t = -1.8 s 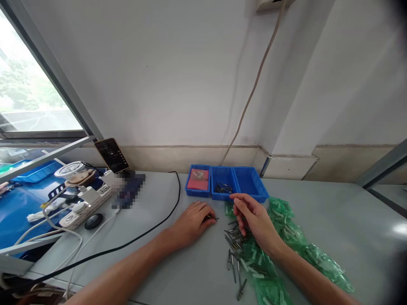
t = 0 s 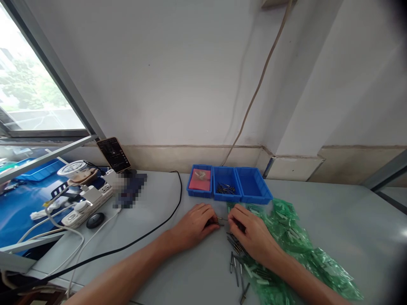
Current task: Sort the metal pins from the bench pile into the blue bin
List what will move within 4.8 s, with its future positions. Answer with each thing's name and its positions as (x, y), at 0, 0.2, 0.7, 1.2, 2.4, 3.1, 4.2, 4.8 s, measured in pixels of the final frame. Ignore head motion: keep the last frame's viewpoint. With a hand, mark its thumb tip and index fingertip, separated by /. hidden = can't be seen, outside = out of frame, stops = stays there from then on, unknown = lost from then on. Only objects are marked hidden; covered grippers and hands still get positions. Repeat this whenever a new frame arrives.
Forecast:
thin metal pin: (225, 219) (228, 215) (234, 209) (236, 209) (236, 209) (234, 207) (238, 201) (239, 200)
right hand: (232, 219)/(233, 228) (235, 212)/(237, 225) (239, 207)/(240, 218) (239, 208)/(240, 216) (239, 208)/(241, 215) (237, 207)/(236, 209) (241, 202)/(240, 205) (243, 200)/(241, 204)

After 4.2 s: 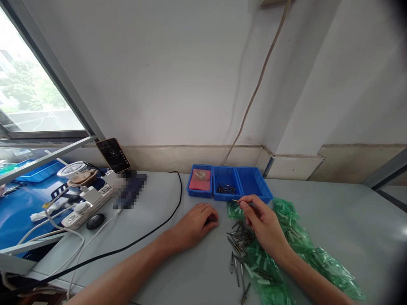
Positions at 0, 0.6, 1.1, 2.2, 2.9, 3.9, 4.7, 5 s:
right hand: (241, 202)/(240, 205) (243, 200)/(241, 204) (243, 200)/(241, 205) (245, 199)/(243, 210) (242, 203)/(248, 211) (244, 200)/(242, 198) (245, 198)/(240, 198) (243, 200)/(236, 205)

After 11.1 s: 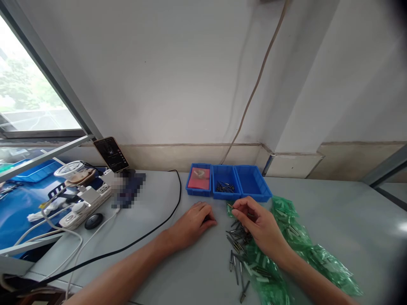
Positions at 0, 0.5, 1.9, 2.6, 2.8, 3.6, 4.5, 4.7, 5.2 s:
thin metal pin: (231, 206) (237, 200) hidden hidden hidden hidden hidden hidden hidden
thin metal pin: hidden hidden (216, 218) (219, 220) (224, 212) (238, 212) (237, 201) stops
left hand: (215, 223)/(211, 224) (215, 222)/(212, 223) (213, 217)/(217, 220) (214, 221)/(215, 221) (214, 222)/(216, 218) (215, 222)/(215, 220) (214, 220)/(208, 215) (214, 219)/(208, 216) (214, 220)/(210, 219)
right hand: (234, 208)/(234, 211) (238, 201)/(236, 204) (226, 221)/(224, 224) (226, 219)/(224, 225) (231, 211)/(232, 220) (236, 204)/(243, 214) (239, 200)/(235, 201) (237, 202)/(235, 200) (238, 202)/(234, 205)

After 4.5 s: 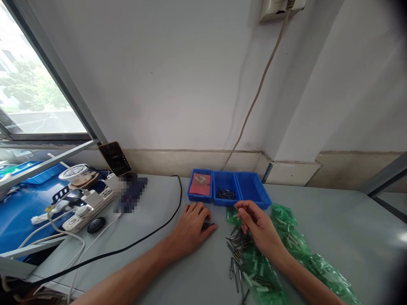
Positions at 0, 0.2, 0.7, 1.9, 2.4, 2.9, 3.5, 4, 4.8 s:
right hand: (239, 207)/(236, 208) (238, 209)/(235, 206) (238, 209)/(234, 211) (239, 210)/(235, 213) (237, 212)/(237, 214) (235, 214)/(237, 217) (240, 210)/(236, 212) (236, 213)/(238, 214) (235, 216)/(235, 218)

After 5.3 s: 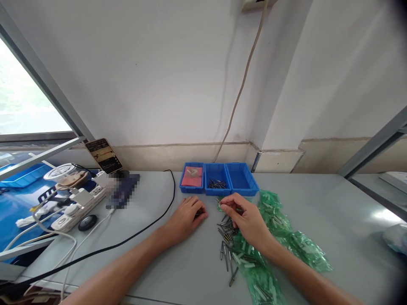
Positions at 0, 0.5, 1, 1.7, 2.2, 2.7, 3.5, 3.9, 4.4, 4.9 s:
thin metal pin: (221, 202) (223, 197) (221, 204) (224, 197) (221, 202) (225, 190) hidden hidden hidden hidden
left hand: (206, 214)/(203, 215) (206, 214)/(203, 215) (206, 214)/(203, 215) (206, 214)/(203, 215) (207, 214)/(204, 215) (209, 226)/(203, 215) (207, 221)/(204, 213) (206, 214)/(205, 214) stops
right hand: (222, 204)/(222, 207) (225, 201)/(221, 205) (222, 204)/(223, 206) (226, 199)/(223, 205) (221, 202)/(225, 207) (223, 193)/(227, 201) (217, 218)/(213, 219) (214, 222)/(208, 223) (215, 220)/(206, 221) (216, 217)/(209, 222)

